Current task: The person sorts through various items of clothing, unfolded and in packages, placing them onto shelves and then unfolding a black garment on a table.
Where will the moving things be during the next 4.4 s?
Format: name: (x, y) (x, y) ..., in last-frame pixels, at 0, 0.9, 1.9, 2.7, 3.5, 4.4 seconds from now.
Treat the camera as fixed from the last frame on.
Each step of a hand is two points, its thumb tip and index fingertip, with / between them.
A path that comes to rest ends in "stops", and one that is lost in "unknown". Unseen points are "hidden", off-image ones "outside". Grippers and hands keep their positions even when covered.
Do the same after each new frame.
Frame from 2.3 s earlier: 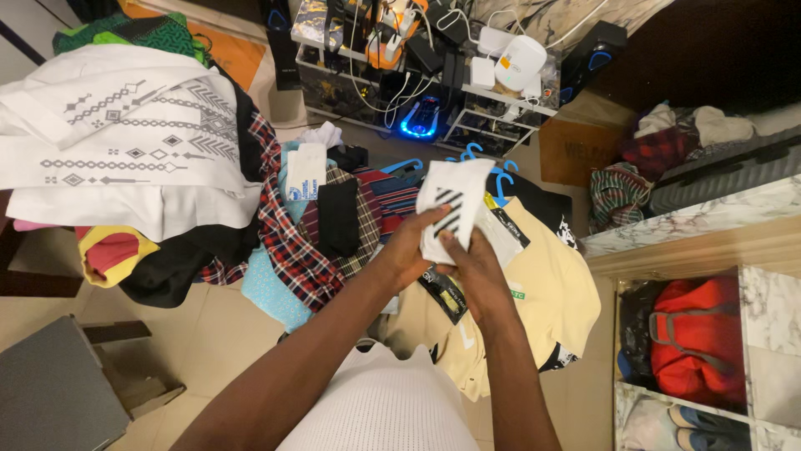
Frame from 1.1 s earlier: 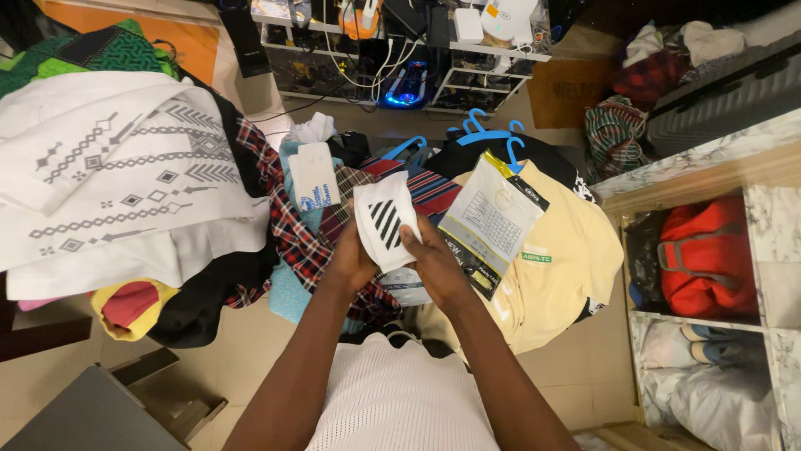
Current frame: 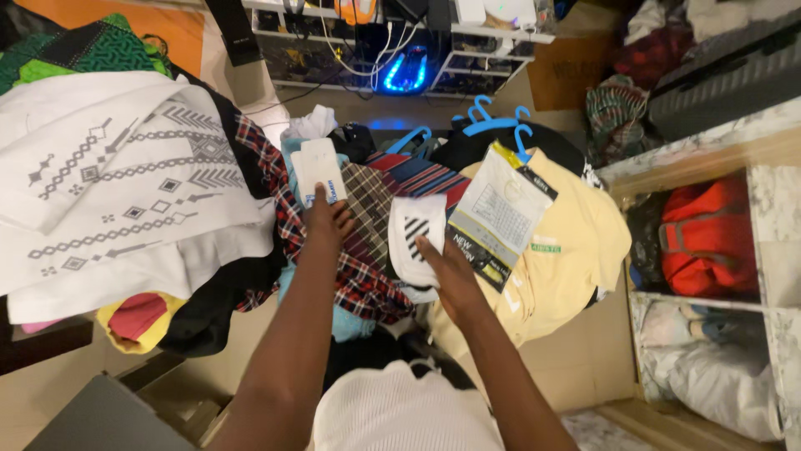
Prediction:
white socks with black stripes: (417, 238) (516, 363) outside outside hidden hidden
white socks with blue print: (319, 173) (553, 336) outside outside hidden hidden
left hand: (318, 190)/(330, 200) (519, 339)/(512, 304) outside outside unknown
right hand: (421, 242)/(413, 230) (532, 342)/(528, 313) outside outside unknown

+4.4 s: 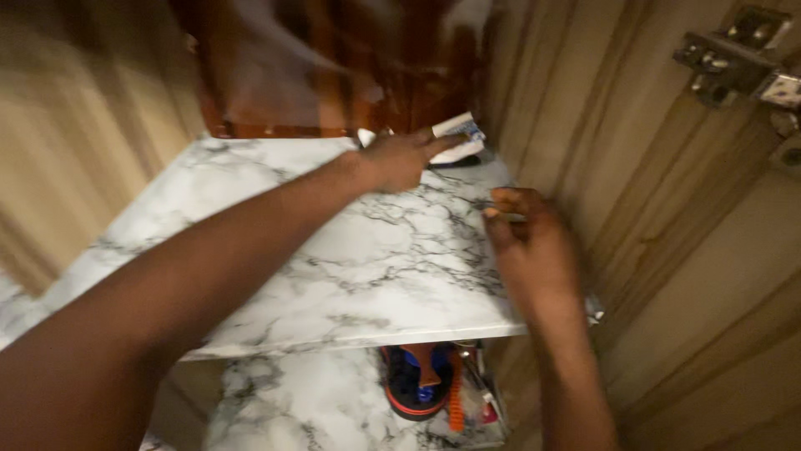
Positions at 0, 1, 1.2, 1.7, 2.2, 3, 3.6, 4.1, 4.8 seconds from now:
white socks with blue print: (448, 138) (437, 102) stops
left hand: (411, 172)/(460, 139) outside/(307, 441) outside unknown
right hand: (491, 214)/(499, 194) (411, 301)/(405, 282) outside unknown

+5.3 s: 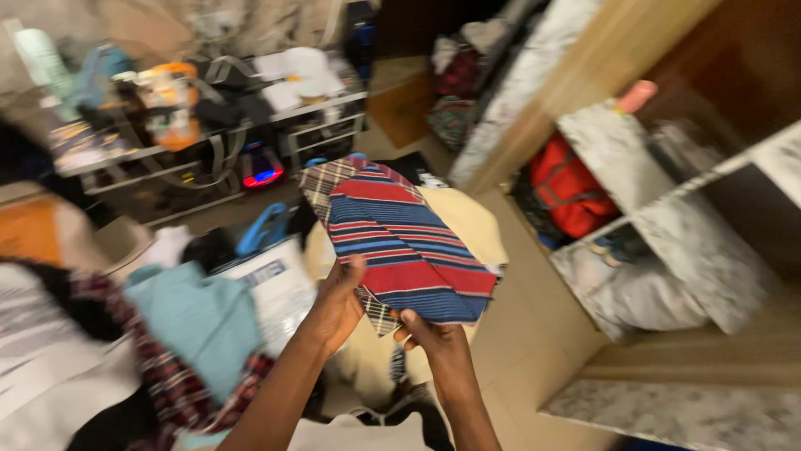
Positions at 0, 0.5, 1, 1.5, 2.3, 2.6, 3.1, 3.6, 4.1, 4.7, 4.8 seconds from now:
brown and purple plaid cap: (332, 207) (519, 299) (658, 266) (673, 298) outside hidden hidden hidden hidden outside outside
red and blue striped cap: (407, 244) (658, 266) (774, 365) outside outside outside outside hidden outside outside outside
left hand: (354, 259)/(369, 240) (544, 240)/(550, 227) (693, 252)/(674, 248) outside outside unknown
right hand: (407, 315)/(398, 312) (736, 345)/(752, 325) outside outside outside unknown

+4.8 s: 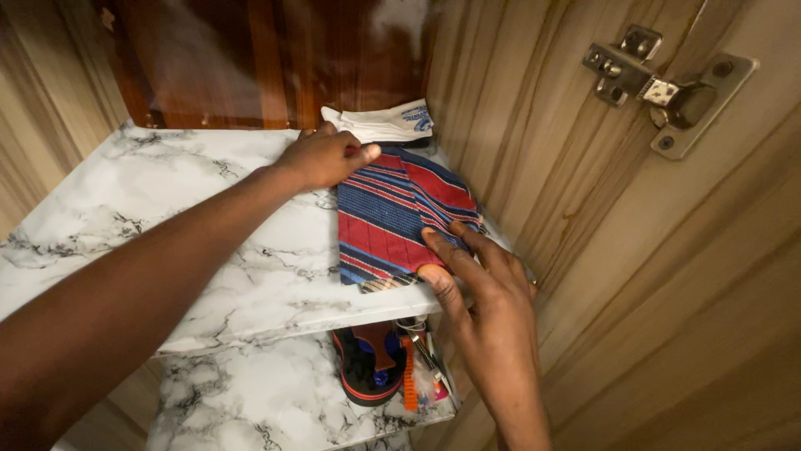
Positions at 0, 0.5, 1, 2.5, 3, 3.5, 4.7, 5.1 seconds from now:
red and blue striped cap: (403, 215) (402, 224) (363, 250) hidden hidden hidden hidden hidden
left hand: (375, 152)/(358, 150) (370, 161)/(349, 142) outside unknown
right hand: (426, 273)/(433, 234) (421, 303)/(429, 250) (294, 414)/(282, 392) unknown

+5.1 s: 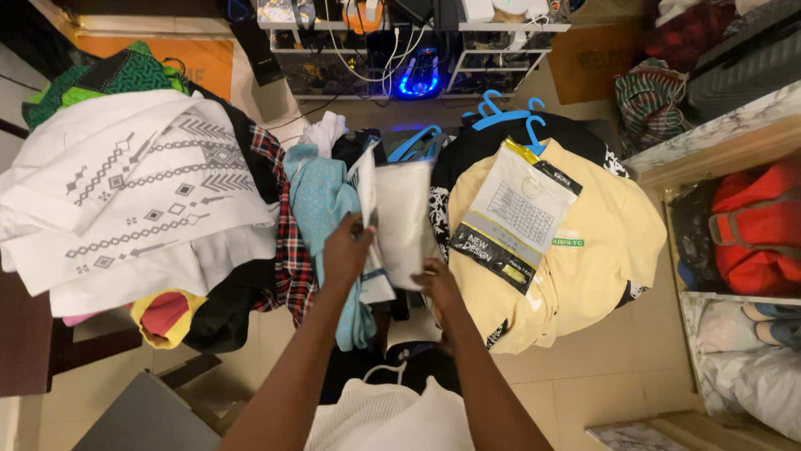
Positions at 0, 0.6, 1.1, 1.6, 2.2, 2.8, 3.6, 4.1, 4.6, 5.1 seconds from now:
white Yomitex package: (369, 225) (421, 234) (496, 279) (539, 290) (553, 285) (577, 277) (607, 256) stops
black and yellow New Design package: (514, 215) (514, 215) (514, 215) (451, 235) (439, 230) (439, 219) (437, 216) (426, 187) (528, 245) (525, 260)
left hand: (370, 228)/(359, 214) (381, 248)/(376, 232) (476, 259)/(464, 243) (481, 207)/(465, 186) (455, 169)/(449, 171) (424, 193)/(422, 197) (443, 225)/(439, 215) (422, 204)/(418, 198) (447, 220)/(451, 221) (470, 232)/(461, 236)
right hand: (412, 275)/(420, 262) (448, 268)/(452, 246) (528, 315)/(525, 302) (570, 315)/(567, 298) (586, 309)/(572, 298) (581, 284)/(616, 287) (466, 253)/(469, 230) (525, 257)/(525, 239) (611, 264)/(605, 252) (588, 267)/(596, 250)

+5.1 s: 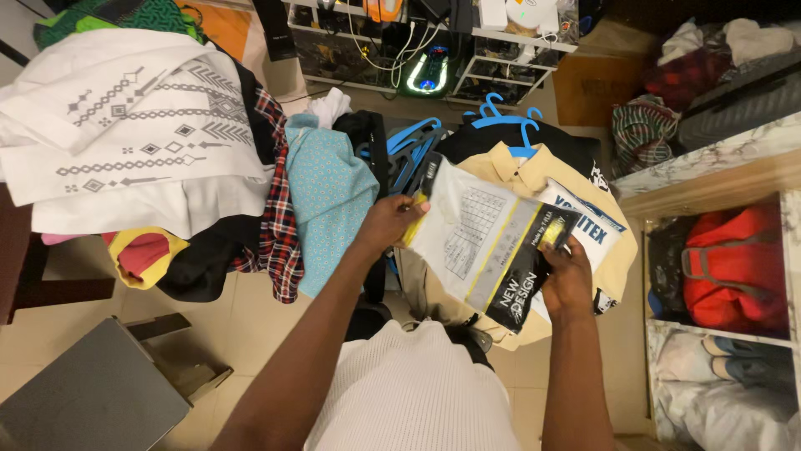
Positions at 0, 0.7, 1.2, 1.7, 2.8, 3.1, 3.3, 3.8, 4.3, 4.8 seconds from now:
black and yellow New Design package: (488, 242) (443, 211) (441, 204) stops
small white garment: (329, 106) (322, 117) (327, 116) (372, 96) (540, 312) (557, 323) (592, 356) (605, 376) (632, 327) (455, 272)
left hand: (424, 210)/(417, 214) (335, 133)/(337, 123) (332, 129)/(322, 132) (366, 125)/(381, 129) (567, 316)/(579, 292) (640, 352)/(634, 333) (673, 403)/(680, 390) (706, 410)/(696, 363) (734, 304)/(704, 289) (566, 264)/(550, 268)
right hand: (544, 246)/(553, 229) (491, 245)/(499, 218) (439, 209)/(443, 196) (455, 165)/(431, 163) (650, 366)/(639, 348) (670, 402)/(661, 376) (683, 399)/(678, 380) (738, 401)/(727, 385) (785, 351)/(785, 320) (508, 304)/(512, 279)

